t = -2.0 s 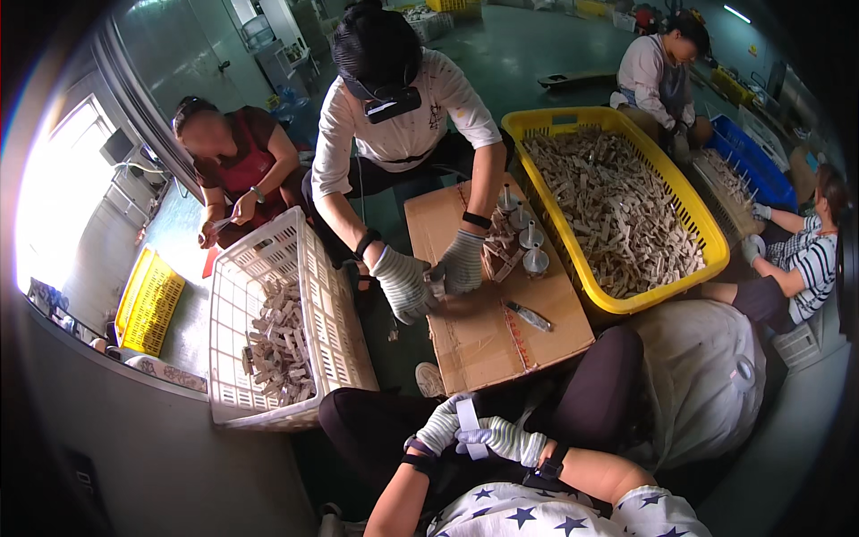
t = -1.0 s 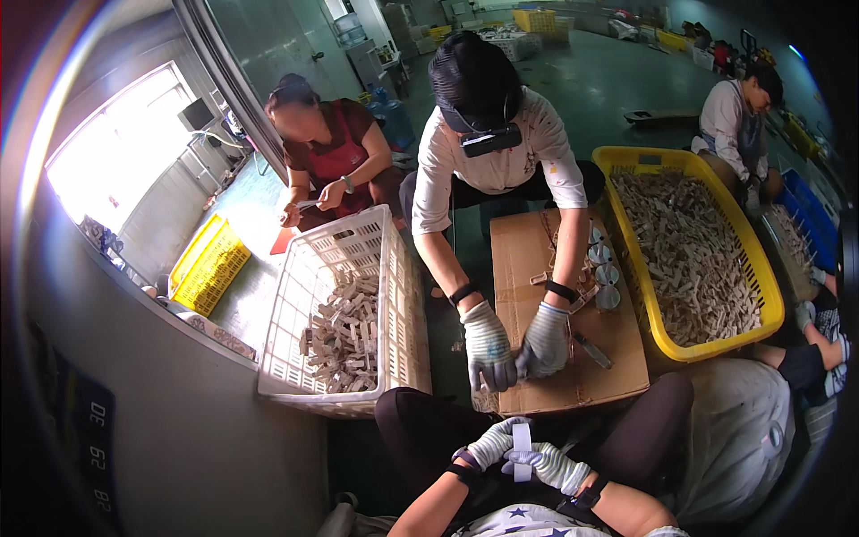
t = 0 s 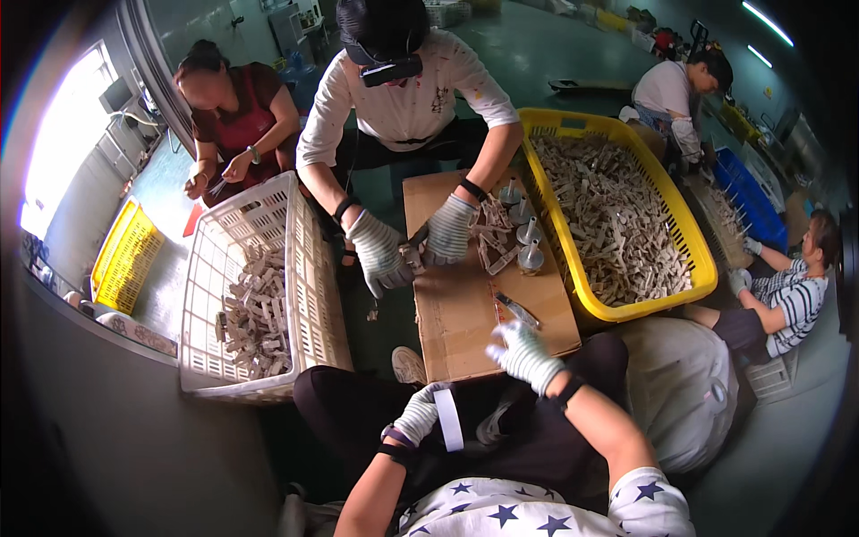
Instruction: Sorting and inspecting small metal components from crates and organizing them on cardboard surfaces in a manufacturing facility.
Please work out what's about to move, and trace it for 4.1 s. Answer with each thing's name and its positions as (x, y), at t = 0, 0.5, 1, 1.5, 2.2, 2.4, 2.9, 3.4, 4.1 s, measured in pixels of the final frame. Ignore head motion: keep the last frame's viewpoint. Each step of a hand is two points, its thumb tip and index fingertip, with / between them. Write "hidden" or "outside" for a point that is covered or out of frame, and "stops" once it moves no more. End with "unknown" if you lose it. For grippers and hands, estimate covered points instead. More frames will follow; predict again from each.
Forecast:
white tape roll: (448, 419) (463, 427) (464, 427) (463, 438) (460, 397) (462, 394) (460, 407) (472, 380) (445, 389)
left hand: (454, 400)/(453, 387) (456, 416)/(464, 396) (457, 420)/(463, 395) (461, 429)/(468, 405) (451, 397)/(450, 363) (451, 365)/(456, 359) (424, 276)/(402, 253) (433, 263)/(407, 249) (429, 240)/(410, 232)
right hand: (493, 353)/(500, 340) (523, 321)/(527, 311) (470, 380)/(469, 374) (479, 383)/(474, 376) (462, 417)/(455, 406) (467, 418)/(459, 409) (462, 438)/(449, 429) (477, 407)/(457, 394) (450, 422)/(437, 406)

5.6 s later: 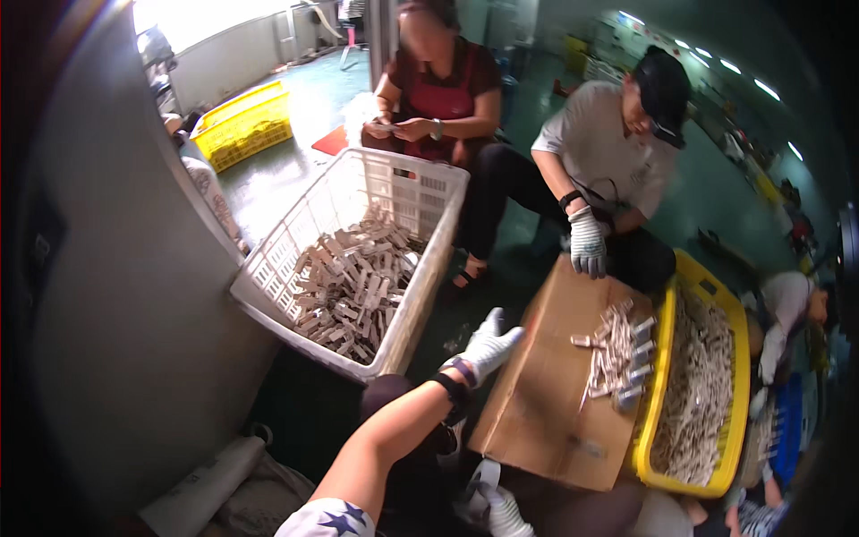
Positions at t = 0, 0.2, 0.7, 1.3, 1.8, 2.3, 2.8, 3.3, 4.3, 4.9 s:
left hand: (529, 332)/(503, 309) (474, 404)/(476, 382) (480, 451)/(487, 435) (499, 430)/(493, 423) (503, 427)/(500, 424) (502, 426)/(500, 424) (495, 428)/(491, 426) (496, 425)/(492, 425) (484, 432)/(489, 423) (482, 432)/(486, 425)
right hand: (486, 488)/(472, 489) (477, 483)/(466, 479) (475, 485)/(469, 484) (479, 476)/(470, 472) (488, 480)/(472, 487) (483, 474)/(471, 474) (478, 484)/(461, 484) (478, 482)/(463, 484) (469, 476)/(462, 473) (465, 475)/(458, 472)

